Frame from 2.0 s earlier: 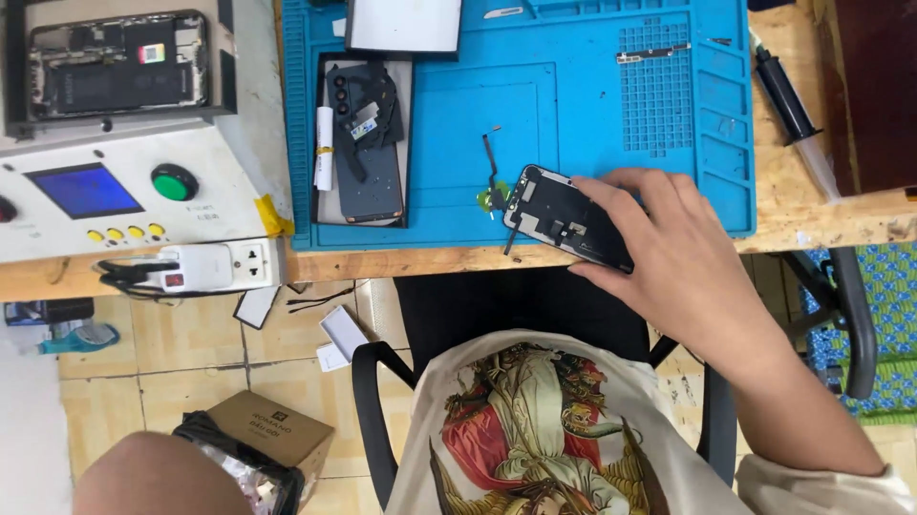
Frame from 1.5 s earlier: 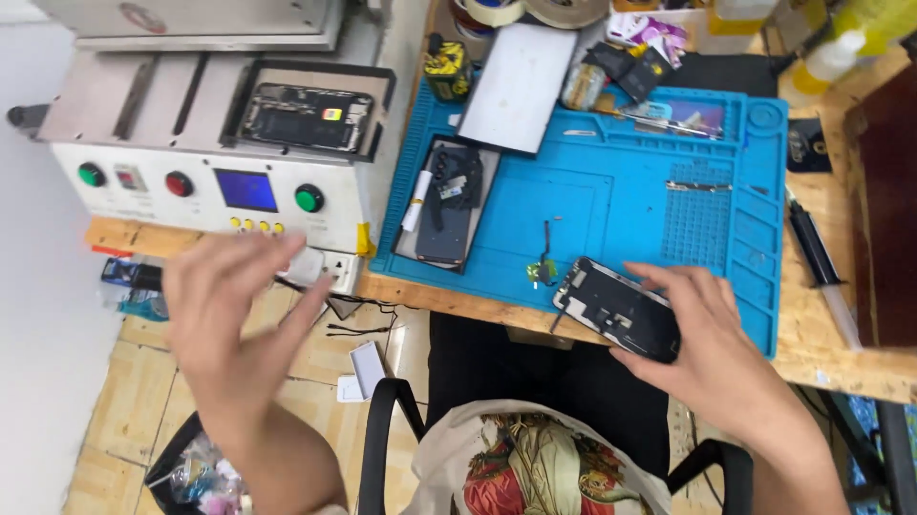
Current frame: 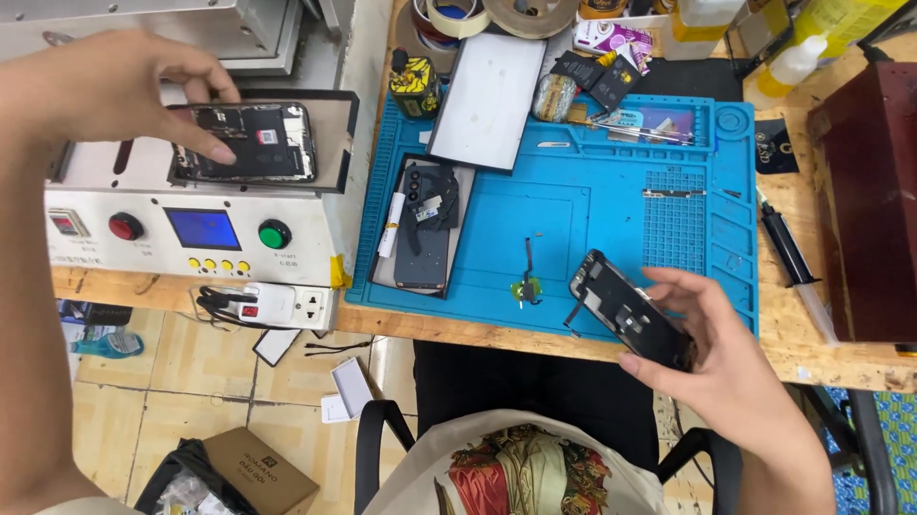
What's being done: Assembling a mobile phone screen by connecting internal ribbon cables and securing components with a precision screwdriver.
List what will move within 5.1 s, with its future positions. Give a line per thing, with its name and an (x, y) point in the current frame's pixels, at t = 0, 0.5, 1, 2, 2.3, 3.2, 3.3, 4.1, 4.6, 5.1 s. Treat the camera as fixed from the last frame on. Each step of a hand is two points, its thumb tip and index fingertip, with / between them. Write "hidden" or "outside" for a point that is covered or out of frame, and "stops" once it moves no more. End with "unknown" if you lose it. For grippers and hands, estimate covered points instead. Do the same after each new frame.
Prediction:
black phone screen panel: (632, 313) (603, 280) (625, 307) (640, 305) (637, 300) (696, 286) (635, 262) (563, 250) (574, 250) (572, 255)
open phone body with exposed battery: (241, 142) (260, 203) (286, 282) (492, 264) (485, 266) (577, 271) (575, 274) (582, 265) stops
right hand: (629, 360)/(647, 277) (592, 324)/(619, 252) (595, 314)/(581, 270) (672, 311)/(690, 269) (648, 336)/(660, 282) (709, 298)/(722, 289) (678, 280)/(693, 271) (605, 259)/(605, 261) stops

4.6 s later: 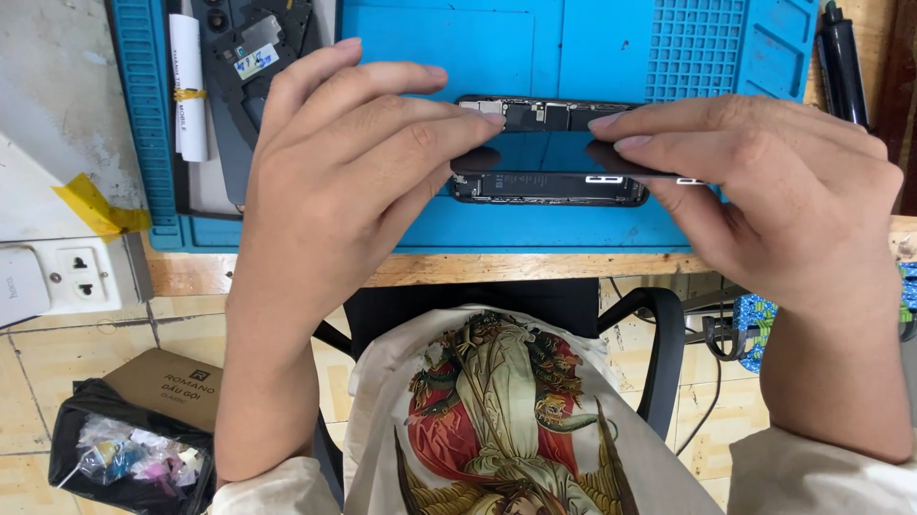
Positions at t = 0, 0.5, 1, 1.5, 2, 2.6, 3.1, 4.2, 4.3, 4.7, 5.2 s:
black phone screen panel: (580, 154) (573, 164) (573, 177) (595, 145) (632, 117) (651, 251) (585, 253) (635, 155) (628, 146) (624, 107) (585, 65)
left hand: (461, 136)/(487, 129) (449, 136)/(481, 132) (458, 161)/(477, 144) (454, 176)/(434, 109) (415, 226)/(370, 205) (593, 369)/(526, 211) (556, 280)/(528, 199) (471, 193)/(445, 94) (472, 184)/(456, 90) (492, 118)/(533, 86) (443, 101)/(483, 77)
right hand: (636, 169)/(629, 150) (631, 167)/(622, 154) (622, 189)/(615, 165) (624, 159)/(631, 119) (663, 131)/(673, 104) (680, 285)/(695, 268) (624, 284)/(641, 273) (692, 187)/(655, 154) (693, 175)/(652, 138) (672, 130)/(615, 90) (577, 242)/(564, 216)

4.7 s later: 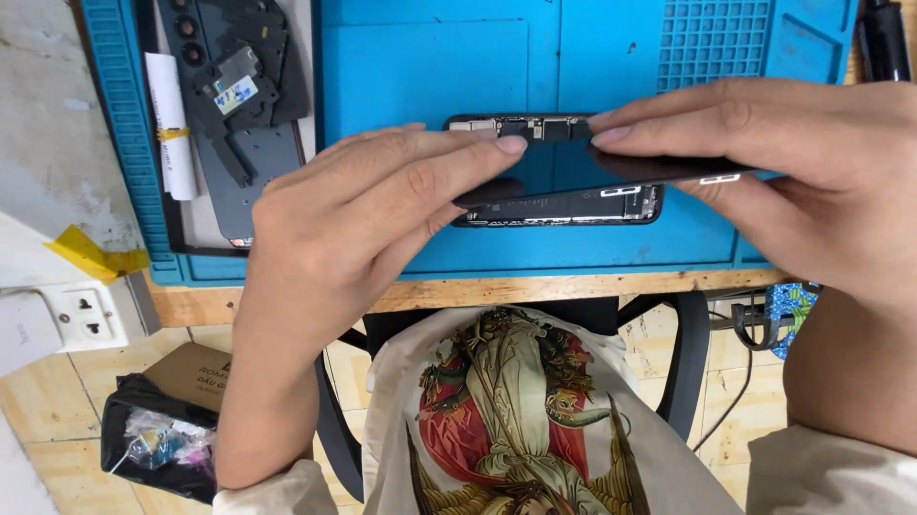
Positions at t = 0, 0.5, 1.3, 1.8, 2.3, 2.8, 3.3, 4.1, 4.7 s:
black phone screen panel: (609, 172) (566, 143) (536, 134) (526, 134) (529, 137) (530, 136) (514, 134) (486, 151) (500, 151)
left hand: (463, 183)/(505, 151) (407, 170)/(450, 140) (427, 175)/(441, 129) (419, 185)/(434, 132) (438, 199)/(433, 133) (438, 209)/(433, 142) (423, 206)/(431, 143) (416, 204)/(421, 145) (428, 217)/(429, 150)
right hand: (670, 184)/(607, 134) (573, 287)/(559, 258) (506, 215)/(502, 194) (494, 223)/(499, 177) (502, 221)/(508, 186) (515, 232)/(512, 188) (511, 224)/(498, 181) (485, 237)/(496, 204) (491, 233)/(491, 201)

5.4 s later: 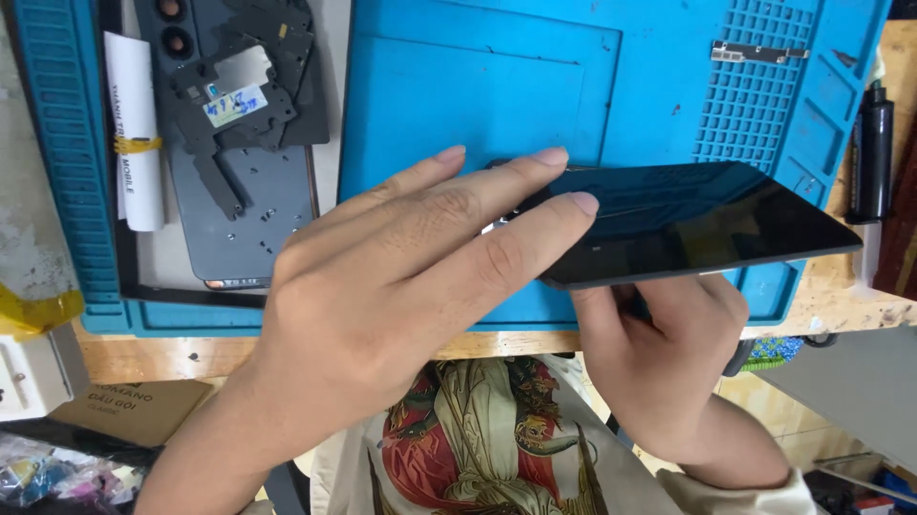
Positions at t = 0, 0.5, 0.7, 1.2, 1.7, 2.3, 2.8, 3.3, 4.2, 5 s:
black phone screen panel: (688, 223) (741, 285) (742, 290) (738, 268) (726, 248) (660, 235) (649, 230) (679, 228) (694, 226) (676, 246)
left hand: (531, 260)/(572, 210) (508, 286)/(580, 249) (507, 288)/(581, 249) (514, 285)/(574, 238) (519, 287)/(568, 226) (525, 291)/(555, 228) (535, 320)/(548, 241) (539, 293)/(580, 237) (565, 297)/(608, 254) (560, 282)/(604, 240)
right hand: (577, 251)/(607, 298) (586, 232)/(594, 284) (583, 231)/(587, 266) (574, 245)/(609, 314) (577, 237)/(604, 306) (569, 242)/(585, 269) (573, 246)/(589, 258) (592, 290)/(599, 275) (564, 306)/(583, 257) (543, 300)/(560, 272)

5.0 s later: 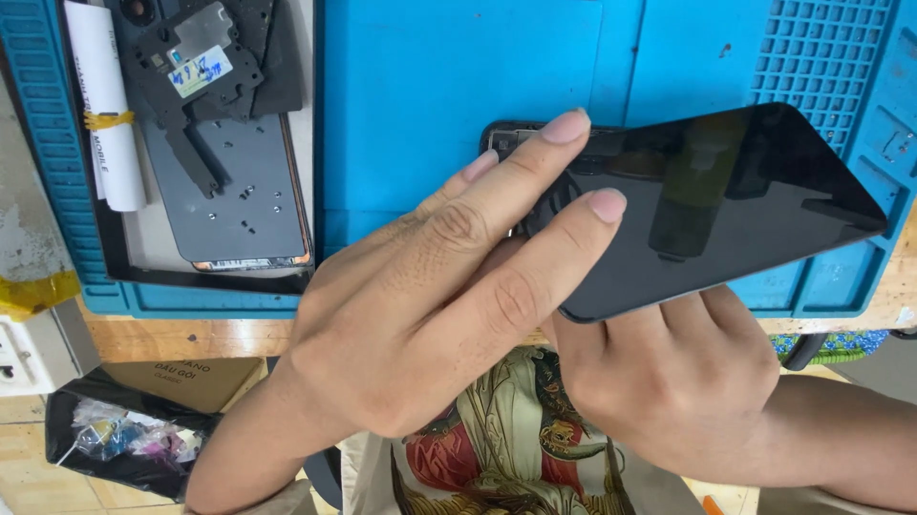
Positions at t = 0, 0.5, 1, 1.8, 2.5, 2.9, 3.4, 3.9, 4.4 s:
black phone screen panel: (702, 207) (695, 216) (699, 207) (745, 243) (791, 270) (817, 258) (807, 257) (737, 240) (715, 227)
left hand: (544, 256)/(605, 202) (538, 269)/(590, 218) (517, 252)/(580, 231) (491, 261)/(588, 243) (492, 300)/(588, 248) (503, 267)/(585, 236) (517, 275)/(591, 235) (504, 255)/(582, 222) (491, 248)/(570, 215)
right hand: (549, 280)/(572, 248) (567, 271)/(589, 250) (594, 261)/(577, 230) (595, 209)/(615, 255) (587, 217)/(609, 251) (587, 235)/(616, 248) (592, 219)/(638, 284) (600, 202)/(603, 222) (576, 211)/(596, 211)

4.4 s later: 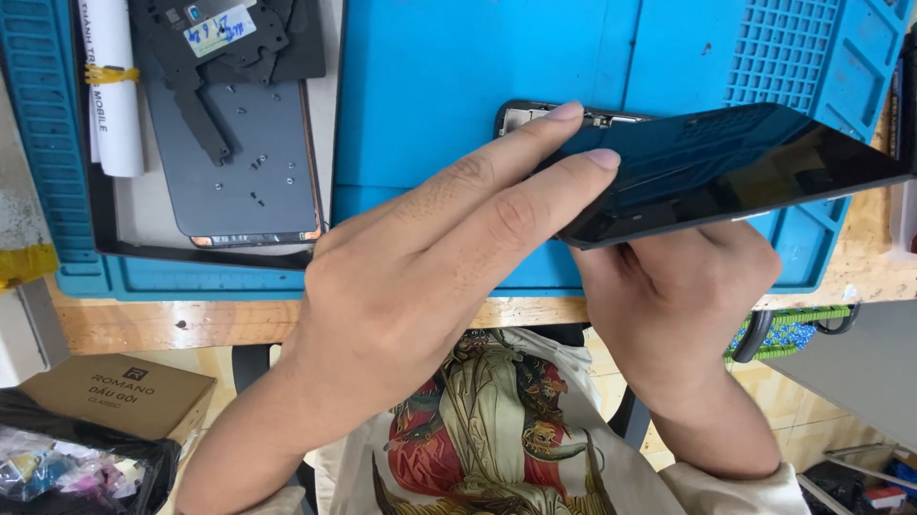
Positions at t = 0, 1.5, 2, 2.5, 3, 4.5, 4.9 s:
black phone screen panel: (724, 172) (696, 167) (695, 168) (692, 170) (694, 178) (681, 177) (702, 167)
left hand: (519, 206)/(596, 170) (538, 224)/(581, 173) (533, 224)/(577, 179) (535, 244)/(571, 189) (537, 250)/(577, 199) (531, 253)/(569, 194) (539, 229)/(591, 174)
right hand: (570, 194)/(588, 193) (571, 186)/(588, 177) (559, 184)/(583, 178) (548, 192)/(578, 177) (558, 214)/(576, 198) (580, 240)/(598, 198) (578, 247)/(598, 207)

